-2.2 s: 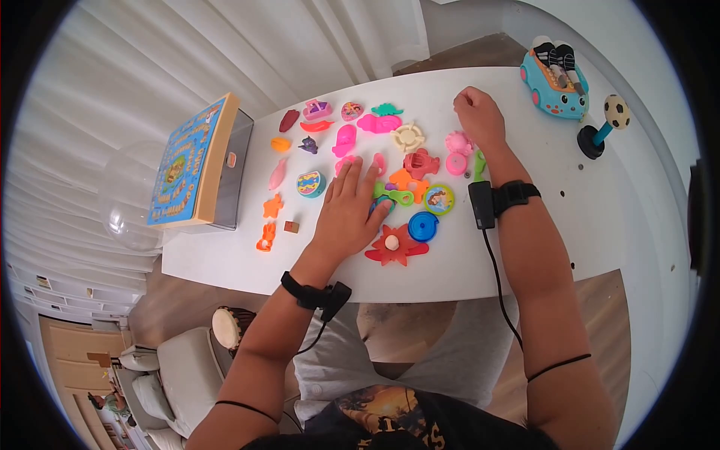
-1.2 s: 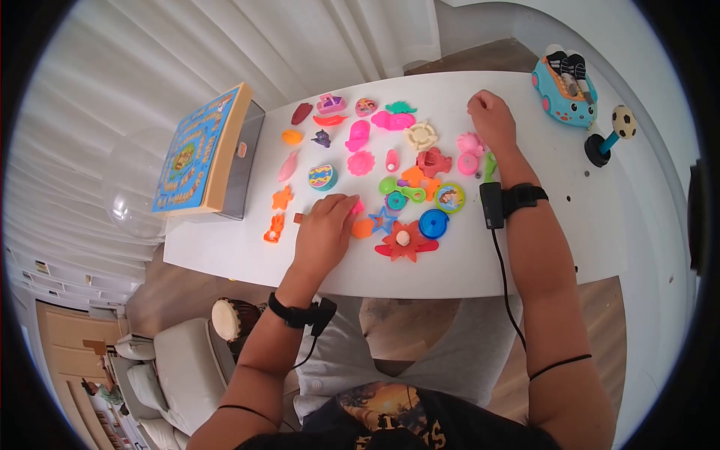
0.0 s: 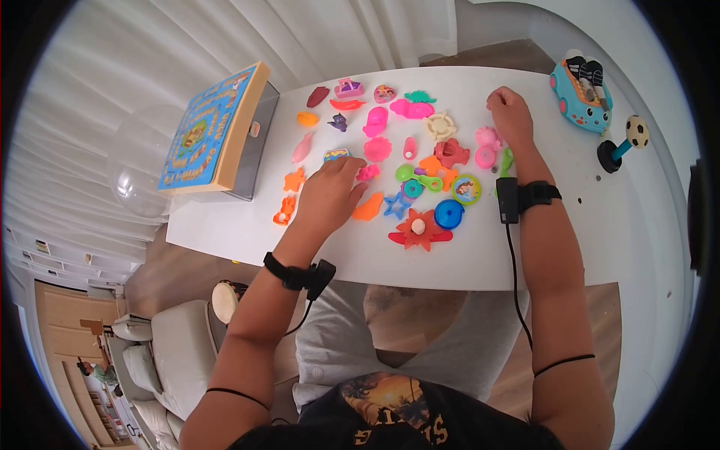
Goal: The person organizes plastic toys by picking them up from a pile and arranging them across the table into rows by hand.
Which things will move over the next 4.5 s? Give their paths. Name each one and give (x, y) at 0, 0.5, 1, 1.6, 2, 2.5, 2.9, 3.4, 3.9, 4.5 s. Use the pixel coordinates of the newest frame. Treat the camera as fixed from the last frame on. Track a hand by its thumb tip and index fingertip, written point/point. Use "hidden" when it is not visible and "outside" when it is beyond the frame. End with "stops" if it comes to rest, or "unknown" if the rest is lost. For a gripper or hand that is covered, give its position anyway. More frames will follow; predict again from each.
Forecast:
small hot pink mold: (369, 172) (369, 172) (371, 195) (396, 196) (396, 196) (396, 196) (396, 196) (396, 196) (396, 196) (382, 199)
teal dinosaur mold: (420, 97) (420, 97) (420, 97) (420, 97) (429, 94) (416, 82) stops
left hand: (362, 184)/(360, 167) (354, 175)/(366, 161) (355, 197)/(369, 182) (385, 172)/(395, 145) (414, 105)/(422, 93) (378, 103)/(386, 91) (392, 112)/(409, 98) (397, 127)/(412, 116) (384, 181)/(392, 167) (363, 206)/(371, 189)

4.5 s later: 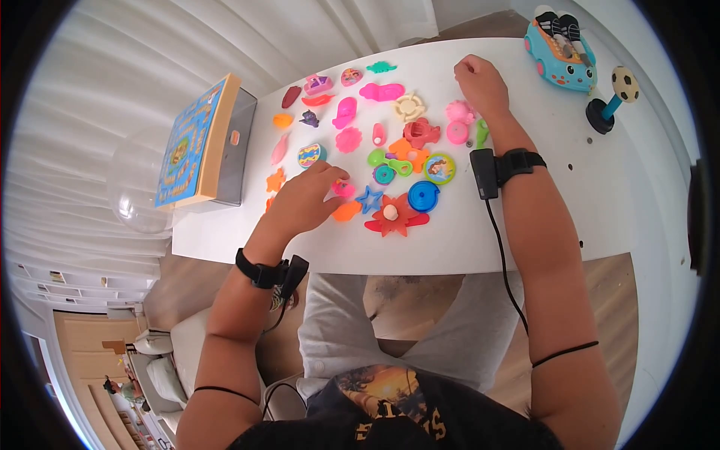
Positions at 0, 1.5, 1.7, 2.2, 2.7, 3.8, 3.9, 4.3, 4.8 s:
small hot pink mold: (343, 189) hidden hidden hidden hidden (329, 79) (329, 77) (338, 72) (332, 80)
small pink and white oval toy: (379, 134) (379, 134) (379, 130) (379, 122) (378, 114) (385, 103) stops
left hand: (337, 198)/(343, 180) (364, 119)/(383, 96) (372, 123)/(386, 99) (375, 110)/(384, 88) (365, 153)/(376, 127) (332, 86)/(331, 79) (336, 85)/(333, 76) (352, 77)/(341, 73) (337, 85)/(336, 79)

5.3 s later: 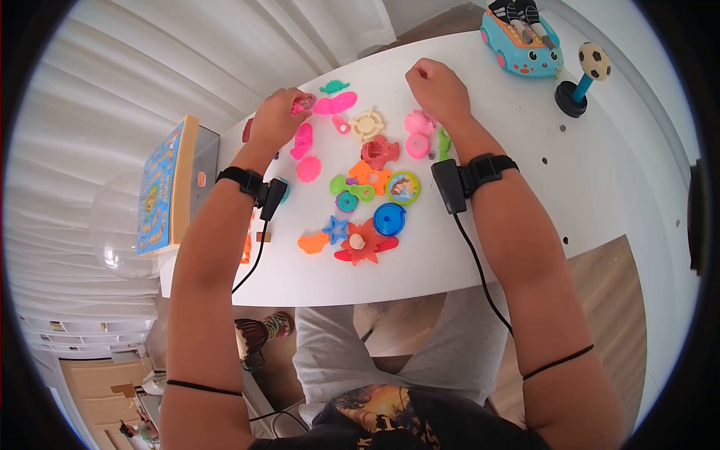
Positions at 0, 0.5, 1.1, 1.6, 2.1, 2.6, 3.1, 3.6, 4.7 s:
round blue lid: (389, 218) (389, 218) (389, 218) (389, 218) (389, 218) (389, 218) (389, 218) (389, 218) (377, 243)
orange animal cutter: (369, 175) (369, 175) (369, 175) (369, 175) (369, 175) (369, 175) (369, 175) (369, 175) (355, 197)
round green picture lid: (403, 187) (403, 187) (403, 187) (403, 187) (403, 187) (403, 187) (403, 187) (403, 187) (389, 207)
left hand: (308, 112)/(302, 101) (306, 114)/(298, 102) (245, 191)/(243, 168) (302, 288)/(301, 276) (306, 291)/(297, 281) (309, 291)/(299, 274) stops
right hand: (412, 74)/(415, 80) (412, 74)/(415, 79) (412, 74)/(416, 79) (416, 68)/(416, 70) (357, 150)/(351, 136) (356, 179)/(359, 156) (335, 232)/(326, 205) (312, 268)/(301, 252) (336, 254)/(319, 224)

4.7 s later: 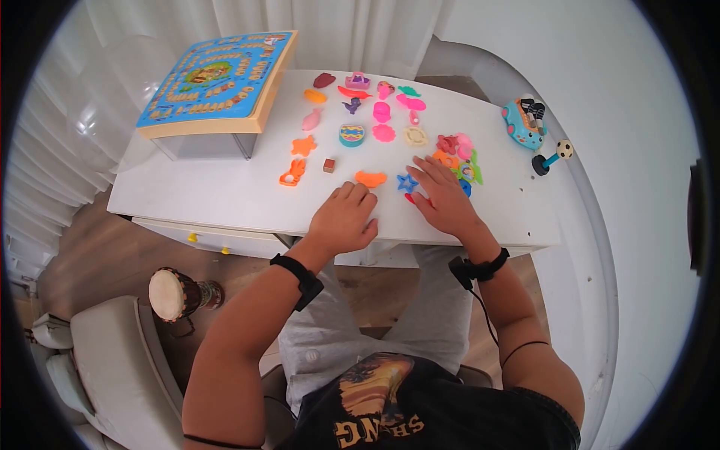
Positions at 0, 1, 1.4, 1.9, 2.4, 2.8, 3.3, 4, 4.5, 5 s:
teal wheel with purple tab: (429, 167) (429, 167) (429, 167) (429, 167) (429, 167) (429, 167) (429, 167) (429, 167) (429, 167) (457, 175)
curved orange mold: (370, 179) (370, 179) (370, 179) (370, 179) (365, 177) (383, 149) stops
coral star-shaped press: (437, 194) (437, 194) (437, 194) (437, 194) (437, 194) (437, 194) (437, 194) (437, 194) (437, 194) (454, 193)
orange animal cutter: (447, 160) (442, 158) (442, 158) (442, 158) (442, 158) hidden hidden hidden hidden (463, 161)
right hand: (417, 193)/(412, 168) (365, 144)/(345, 125) (361, 150)/(335, 135) (363, 160)/(335, 153) (396, 187)/(369, 179) (409, 164)/(389, 153) (445, 184)/(432, 168) (454, 172)/(443, 155) (457, 175)/(450, 154) (457, 194)/(457, 176)

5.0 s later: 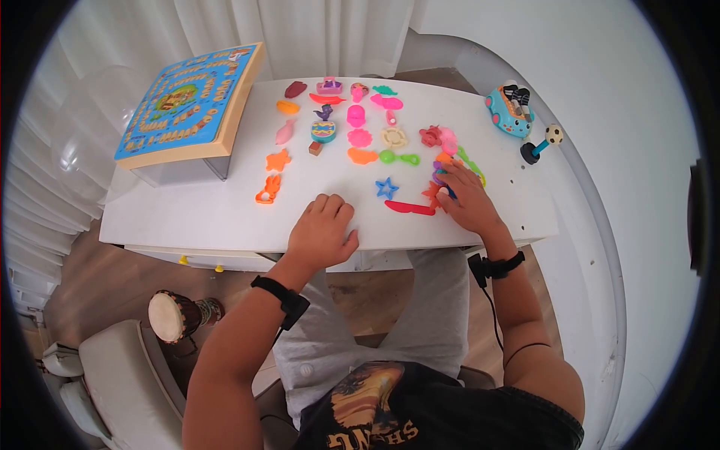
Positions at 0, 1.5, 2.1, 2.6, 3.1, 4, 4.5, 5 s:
teal wheel with purple tab: (439, 175) (453, 186) stops
blue star cutter: (386, 188) (386, 188) (386, 188) (386, 188) (384, 187) (338, 190) (319, 186) (305, 181)
red plastic knife: (409, 208) (409, 208) (409, 208) (409, 208) (403, 210) (391, 215) stops
coral star-shaped press: (435, 195) (469, 209) stops
coral red plunger mold: (431, 136) (448, 135) (454, 130) stops
right hand: (440, 195)/(439, 176) (443, 164)/(445, 139) (450, 171)/(447, 153) (431, 173)/(429, 166) (397, 227)/(391, 200) (387, 225)/(380, 208) (391, 223)/(387, 210) (395, 221)/(389, 207)

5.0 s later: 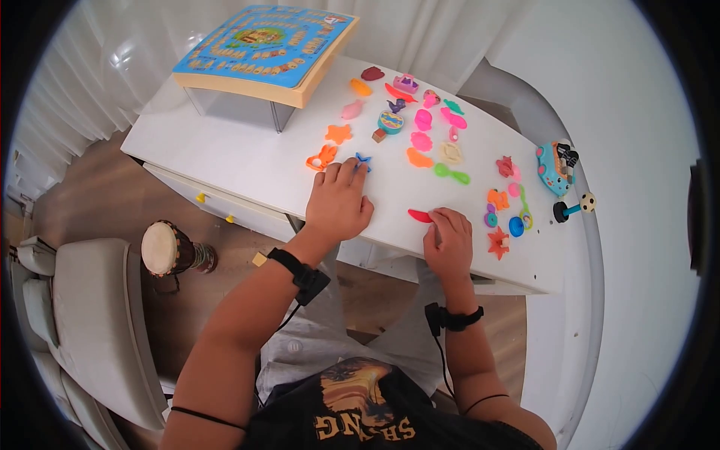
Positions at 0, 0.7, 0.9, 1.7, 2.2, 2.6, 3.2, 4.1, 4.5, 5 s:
teal wheel with purple tab: (491, 217) (491, 217) (491, 217) (491, 217) (491, 217) (492, 218) (459, 200) (456, 208) stops
red plastic knife: (428, 218) (420, 202) (417, 198) stops
right hand: (433, 230)/(433, 215) (426, 231)/(430, 206) (424, 232)/(427, 208) (446, 231)/(450, 207) (487, 236)/(499, 215) (482, 242)/(486, 227) (454, 234)/(457, 213) (457, 236)/(461, 214) (452, 234)/(456, 208) (503, 236)/(511, 218)

